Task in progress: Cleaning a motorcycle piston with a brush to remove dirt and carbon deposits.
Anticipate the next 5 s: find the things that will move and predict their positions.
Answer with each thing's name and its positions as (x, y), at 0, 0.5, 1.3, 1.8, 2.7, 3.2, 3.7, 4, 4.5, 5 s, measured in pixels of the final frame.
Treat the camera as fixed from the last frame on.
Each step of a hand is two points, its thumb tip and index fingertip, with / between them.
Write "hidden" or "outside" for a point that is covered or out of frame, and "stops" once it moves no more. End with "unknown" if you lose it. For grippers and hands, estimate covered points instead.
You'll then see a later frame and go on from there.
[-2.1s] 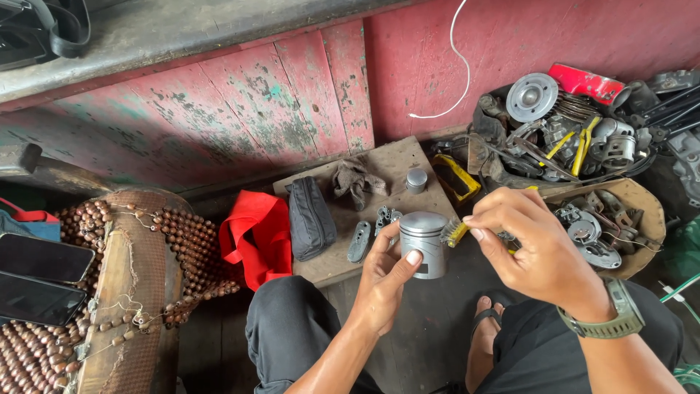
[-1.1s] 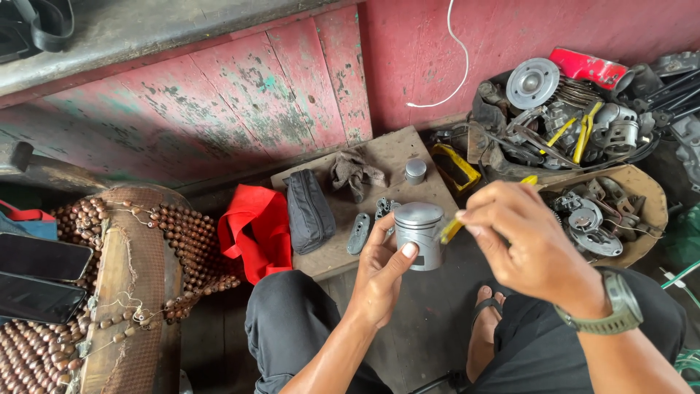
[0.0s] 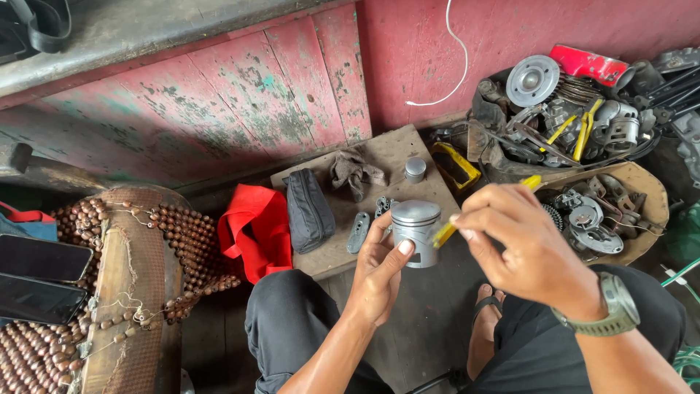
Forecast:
right hand: (467, 226)/(460, 230) (470, 223)/(463, 222) (459, 236)/(453, 237) (468, 224)/(463, 224) (475, 218)/(463, 218) (457, 238)/(450, 240) (476, 218)/(466, 217) (469, 220)/(460, 219) (457, 237)/(451, 239) (471, 222)/(463, 224)

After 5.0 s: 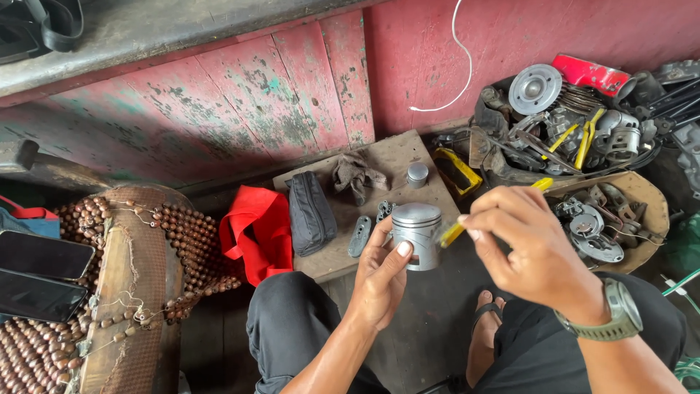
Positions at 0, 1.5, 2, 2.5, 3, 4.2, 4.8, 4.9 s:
right hand: (475, 227)/(468, 229) (468, 239)/(464, 242) (473, 232)/(468, 234) (473, 234)/(466, 236) (466, 243)/(460, 245) (471, 235)/(467, 238) stops

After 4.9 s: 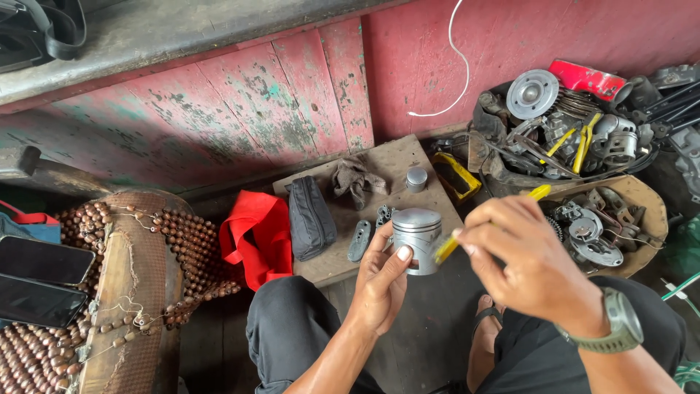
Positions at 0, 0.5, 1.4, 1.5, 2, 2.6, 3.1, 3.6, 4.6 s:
large silver piston: (417, 241) (417, 241) (415, 239) (415, 239) (413, 239) (412, 240) (410, 239) (410, 238) (436, 187)
yellow-handled wire brush: (489, 224) (481, 235) (486, 229) (476, 239) (493, 221) (488, 223) (477, 237) (488, 223) (507, 200)
left hand: (406, 251)/(410, 221) (407, 251)/(410, 222) (403, 248)/(410, 221) (402, 248)/(410, 222) (400, 247)/(409, 224) (398, 248)/(409, 224) (398, 246)/(408, 223) (398, 246)/(407, 221) (428, 194)/(430, 160)
right hand: (468, 240)/(463, 246) (460, 254)/(452, 255) (462, 248)/(457, 252) (456, 255)/(450, 261) (473, 234)/(465, 238) (470, 237)/(463, 244) (456, 257)/(449, 260) (471, 237)/(464, 242) (490, 212)/(481, 212)

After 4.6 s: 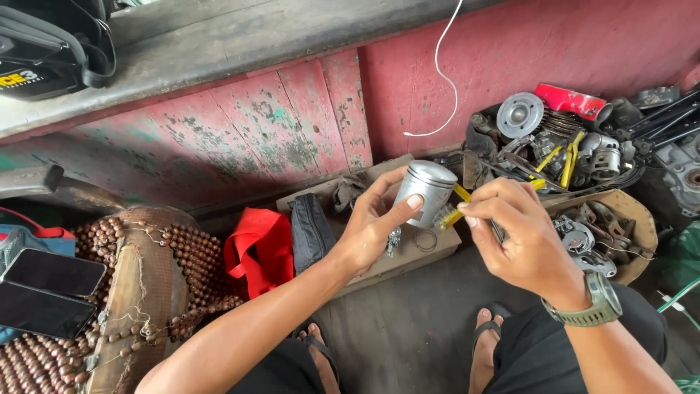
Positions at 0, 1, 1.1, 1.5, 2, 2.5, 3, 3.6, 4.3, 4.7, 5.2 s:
large silver piston: (425, 194) (394, 251) (395, 255) (408, 242) (409, 242) (410, 236) (417, 242) (426, 239) (436, 233) (432, 231) (429, 229)
yellow-handled wire brush: (489, 204) (452, 243) (444, 249) (453, 240) (461, 235) (472, 209) (477, 205) (485, 212) (513, 198) (505, 196) (486, 222)
left hand: (418, 199)/(420, 170) (385, 257)/(390, 234) (384, 258)/(388, 238) (397, 244)/(397, 224) (398, 246)/(402, 224) (397, 238)/(401, 215) (407, 245)/(409, 223) (410, 242)/(418, 219) (424, 242)/(425, 218) (420, 243)/(420, 217) (416, 242)/(417, 216)
right hand: (474, 215)/(466, 215) (428, 263)/(427, 267) (424, 271)/(420, 273) (433, 257)/(427, 260) (442, 254)/(434, 254) (453, 234)/(441, 232) (458, 233)/(445, 229) (464, 235)/(453, 232) (486, 221)/(480, 221) (484, 214)/(475, 215) (465, 239)/(457, 237)

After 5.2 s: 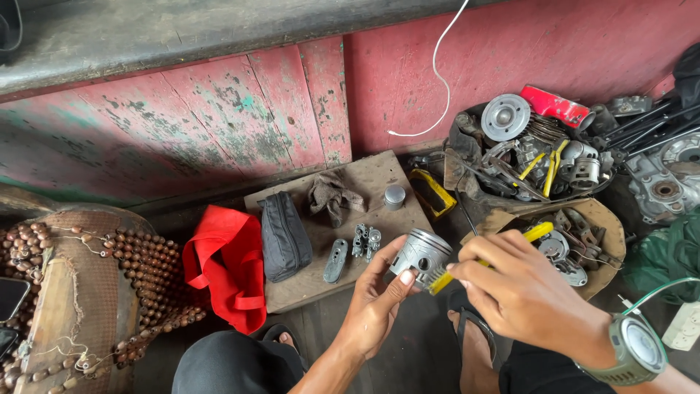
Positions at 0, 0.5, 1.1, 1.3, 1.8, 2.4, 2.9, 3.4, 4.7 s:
yellow-handled wire brush: (488, 259) (505, 243) (500, 255) (488, 276) (505, 263) (505, 263) (491, 284) (497, 277) (481, 286)
left hand: (408, 275)/(407, 239) (409, 277)/(406, 240) (409, 278)/(405, 240) (409, 277)/(404, 240) (411, 279)/(405, 240) (423, 286)/(403, 239) (429, 290)/(398, 242) (430, 292)/(390, 243) (428, 294)/(392, 247)
right hand: (464, 277)/(456, 274) (481, 254)/(472, 251) (469, 260)/(466, 257) (457, 278)/(452, 272) (469, 264)/(471, 259) (469, 261)/(466, 255) (448, 287)/(453, 286) (454, 278)/(463, 279) (447, 293)/(442, 282)

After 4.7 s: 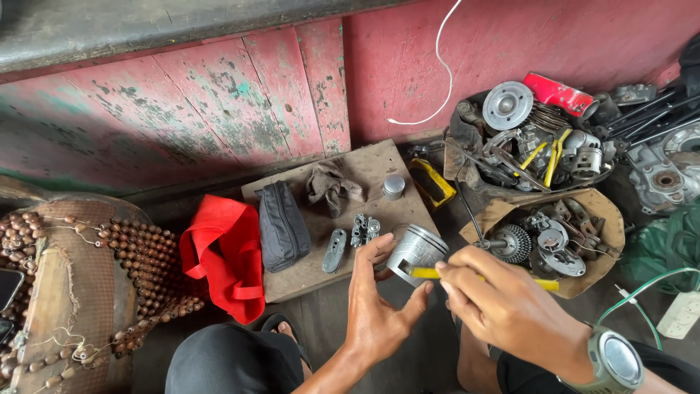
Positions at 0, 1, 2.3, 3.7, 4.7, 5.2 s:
large silver piston: (417, 255) (414, 264) (398, 255) (395, 278) stops
yellow-handled wire brush: (483, 279) (498, 237) (435, 250) (455, 266) (463, 257) (453, 266)
left hand: (429, 287)/(393, 239) (399, 272)/(398, 230) (379, 263)/(388, 223) (378, 279)/(390, 237) (380, 279)/(389, 242) (384, 281)/(393, 242)
right hand: (448, 286)/(443, 274) (476, 252)/(467, 256) (426, 262)/(413, 270) (444, 281)/(428, 282) (442, 274)/(435, 275) (448, 284)/(428, 285)

